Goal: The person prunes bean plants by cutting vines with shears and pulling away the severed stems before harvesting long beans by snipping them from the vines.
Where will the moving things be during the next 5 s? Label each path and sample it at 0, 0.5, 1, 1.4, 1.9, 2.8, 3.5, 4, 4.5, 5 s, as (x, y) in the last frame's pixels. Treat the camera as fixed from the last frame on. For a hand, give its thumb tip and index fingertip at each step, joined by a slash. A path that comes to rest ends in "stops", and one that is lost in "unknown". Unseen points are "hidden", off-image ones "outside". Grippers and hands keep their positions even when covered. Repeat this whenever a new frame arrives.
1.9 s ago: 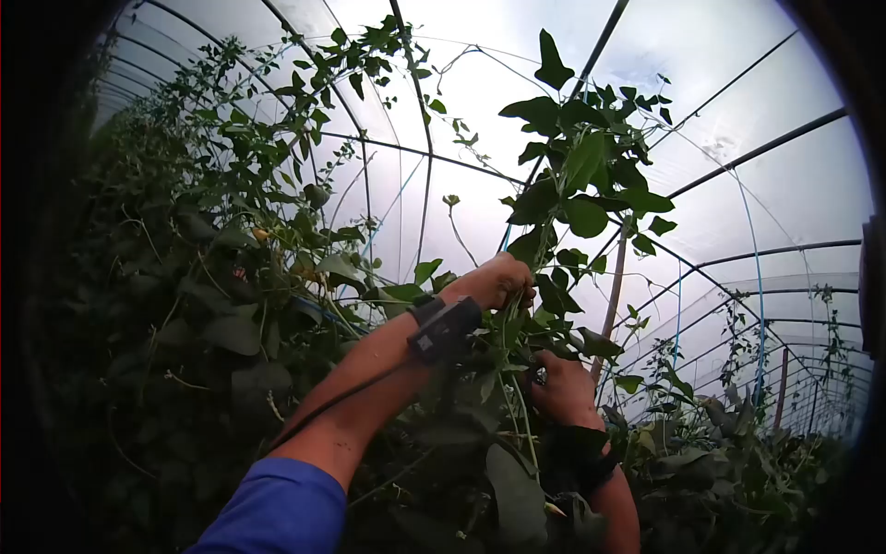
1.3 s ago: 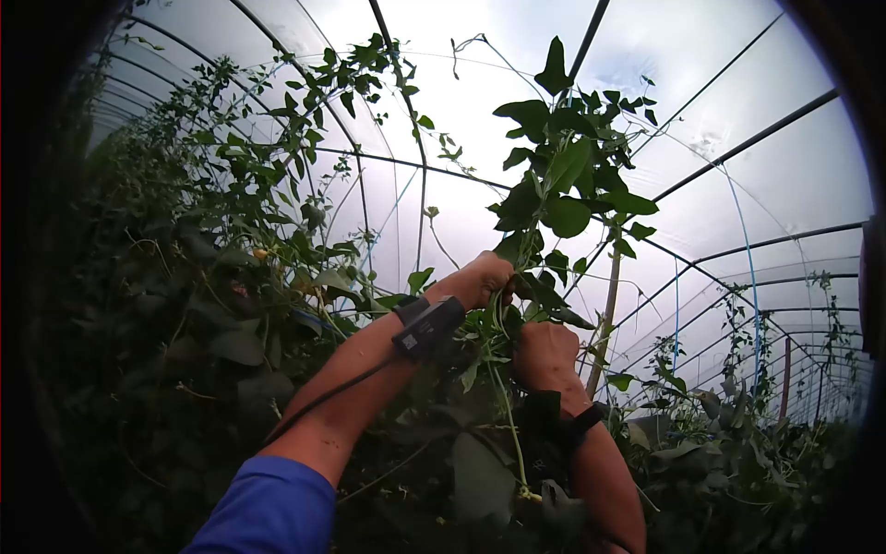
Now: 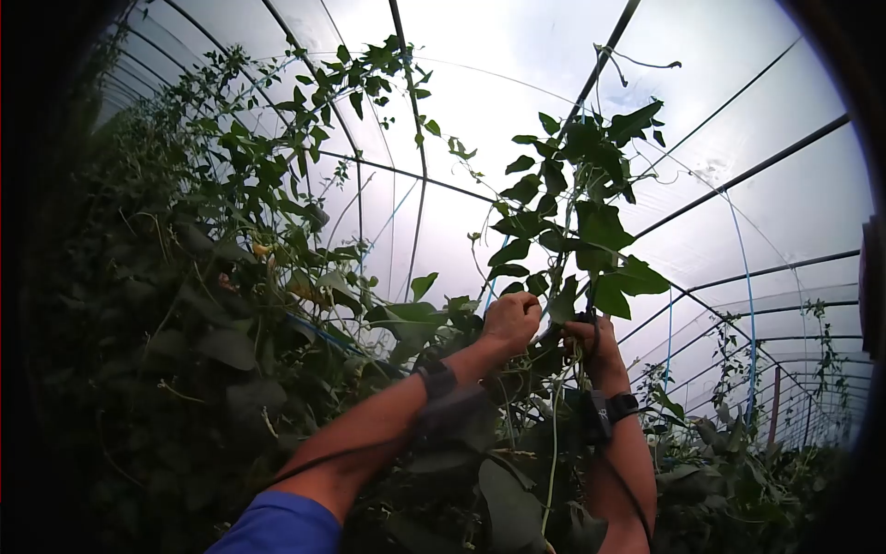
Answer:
black pruning shears: (591, 313) (585, 324) (537, 327) (535, 321) (532, 321) (565, 348) (559, 277) (569, 302) (600, 348) (600, 390)
leafy bean vine bunch: (573, 235) (562, 241) (546, 237) (547, 243) (546, 242) (558, 216) (558, 199) (567, 199) (597, 208) (596, 244)
left hand: (538, 301)/(535, 305) (534, 317)/(540, 326) (522, 330)/(511, 337) (524, 326)/(513, 332) (522, 304)/(523, 312) (510, 251)/(507, 260) (538, 293)/(536, 305) (535, 328)/(525, 334) (548, 386)/(538, 382) (536, 458)/(520, 459)
right hand: (571, 322)/(568, 324) (568, 332)/(569, 326) (520, 334)/(517, 340) (513, 333)/(509, 333) (515, 327)/(508, 329) (549, 341)/(545, 340) (543, 256)/(537, 249) (557, 274)/(563, 281) (581, 314)/(591, 319) (566, 382)/(575, 385)

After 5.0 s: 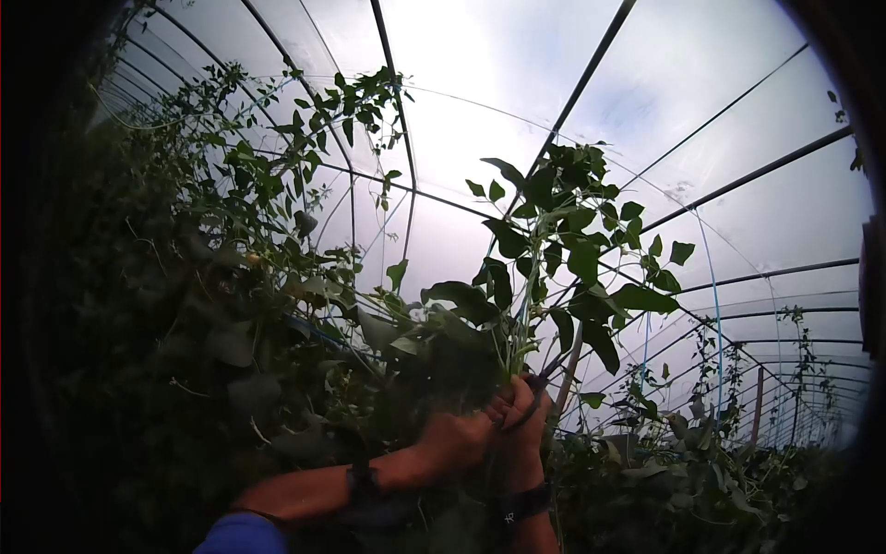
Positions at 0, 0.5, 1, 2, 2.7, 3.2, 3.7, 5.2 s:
black pruning shears: (540, 384) (530, 399) (524, 454) (466, 503) (454, 507) (458, 507) (454, 507) (496, 507)
leafy bean vine bunch: (537, 274) (495, 267) (502, 311) (503, 310) (502, 310) (496, 305) (502, 307) (480, 325)
left hand: (491, 433)/(479, 434) (478, 455)/(468, 456) (459, 515)/(449, 515) (505, 341)/(482, 299) (493, 313)/(509, 298) (489, 299)/(495, 281) (505, 298)/(514, 288) (469, 312)/(471, 326)
right hand: (513, 377)/(520, 380) (504, 399)/(511, 398) (491, 460)/(496, 456) (456, 499)/(463, 503) (445, 505)/(452, 497) (455, 504)/(459, 499) (445, 508)/(450, 505) (484, 505)/(491, 500)

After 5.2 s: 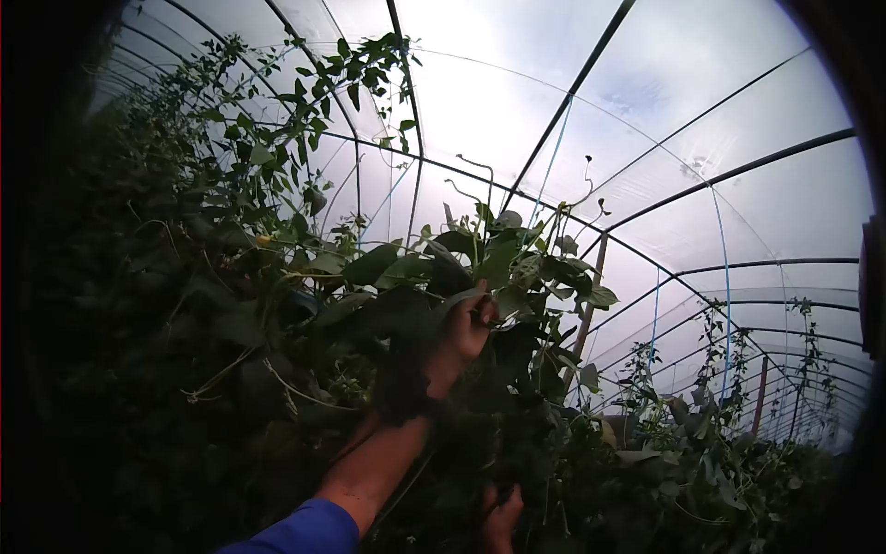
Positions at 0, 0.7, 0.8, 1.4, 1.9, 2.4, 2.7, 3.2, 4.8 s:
black pruning shears: (503, 489) (508, 497) (525, 507) (507, 413) (489, 404) (493, 408) (492, 393) (489, 400) hidden
leafy bean vine bunch: (491, 298) (477, 329) (480, 338) (470, 336) (462, 330) (459, 327) (467, 325) (470, 340) hidden
left hand: (481, 284)/(483, 299) (433, 378)/(441, 362) (431, 364)/(440, 357) (442, 318)/(446, 327) (450, 291)/(448, 299) (441, 291)/(440, 300) (453, 302)/(453, 311) (448, 335)/(454, 341) unknown
right hand: (491, 487)/(498, 482) (495, 496)/(509, 489) (510, 508)/(526, 497) (487, 411)/(494, 405) (479, 383)/(464, 414) (497, 375)/(457, 406) (500, 359)/(456, 395) (485, 367)/(468, 393) unknown

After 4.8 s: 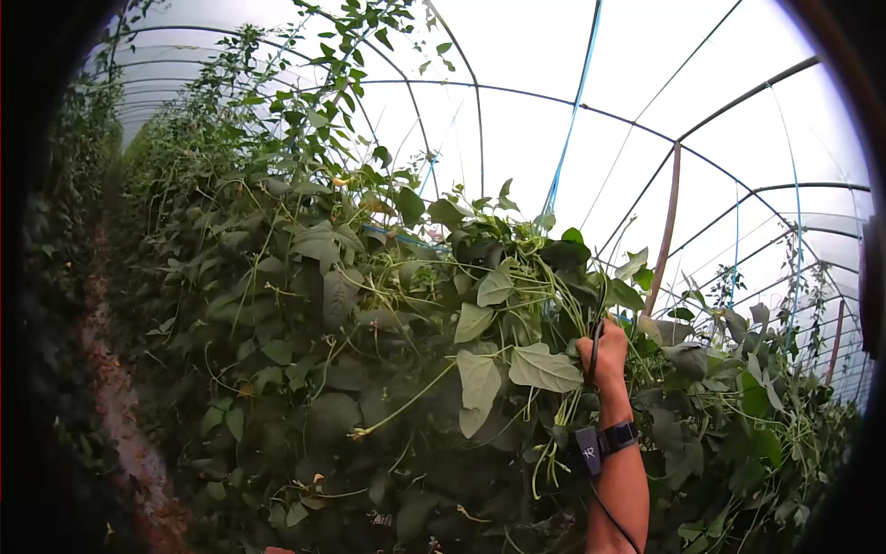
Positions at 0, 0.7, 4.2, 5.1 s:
leafy bean vine bunch: hidden (533, 304) (442, 321) (442, 321)

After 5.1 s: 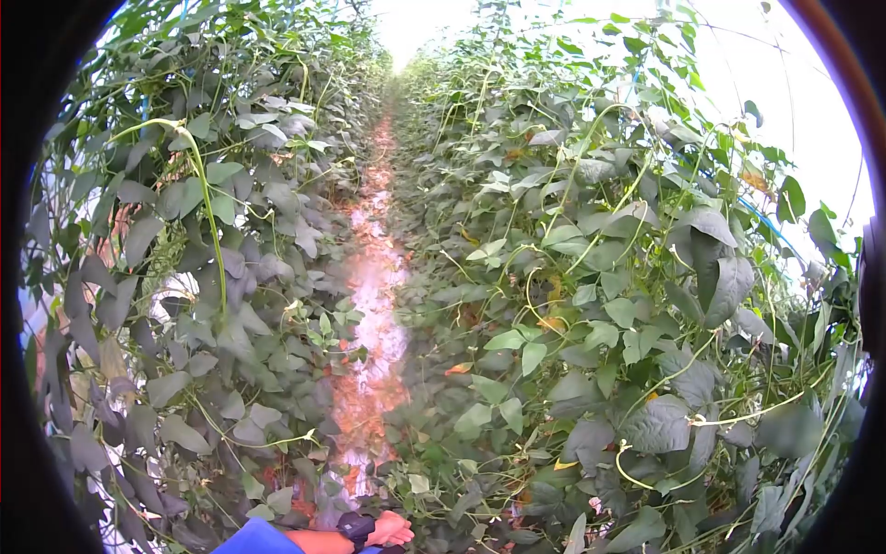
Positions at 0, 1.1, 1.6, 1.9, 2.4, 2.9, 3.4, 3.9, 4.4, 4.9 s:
black pruning shears: hidden hidden (411, 471) (409, 461) (426, 462) (428, 447) (400, 399) (400, 374) (417, 371) (434, 342)
thin green vine shoot: hidden hidden hidden hidden hidden hidden hidden (401, 338) (426, 340) (438, 309)
left hand: (407, 523)/(408, 527) (408, 490)/(413, 503) (417, 470)/(416, 484) (409, 457)/(408, 466) (421, 447)/(419, 452) (422, 429)/(421, 435) (399, 381)/(395, 386) (397, 327)/(400, 316) (422, 333)/(421, 337) (437, 299)/(436, 302)
right hand: (452, 535)/(453, 533) (433, 478)/(429, 479) (416, 462)/(412, 465) (405, 454)/(403, 457) (419, 454)/(415, 465) (422, 437)/(414, 451) (397, 390)/(391, 408) (398, 362)/(389, 379) (414, 357)/(405, 374) (435, 329)/(419, 341)

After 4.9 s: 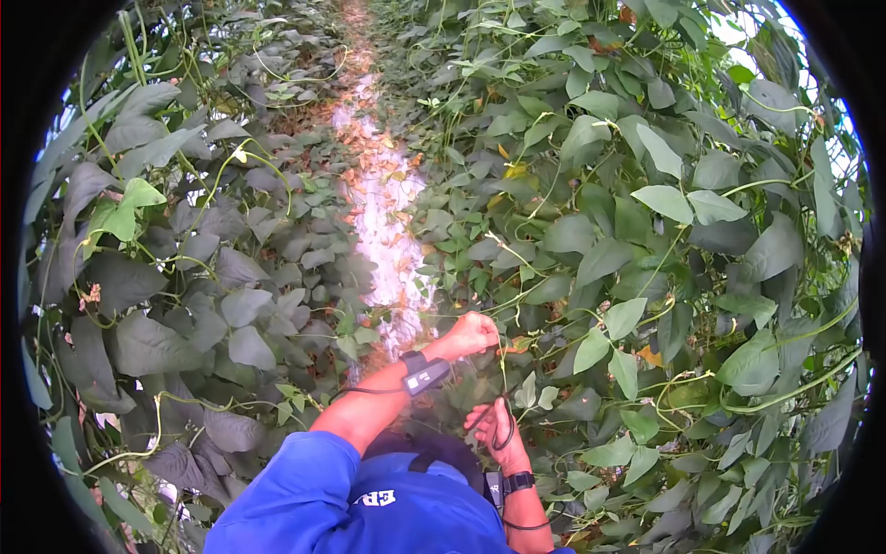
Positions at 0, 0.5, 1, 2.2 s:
black pruning shears: (501, 418) (504, 401) (490, 354) (497, 376)
thin green vine shoot: (503, 367) (479, 365) hidden hidden
left hand: (498, 338)/(496, 340) (466, 365)/(462, 348) (460, 390)/(457, 384) (464, 378)/(461, 375)
right hand: (501, 399)/(478, 411) (497, 386)/(490, 404) (482, 337)/(485, 356) (494, 371)/(488, 383)

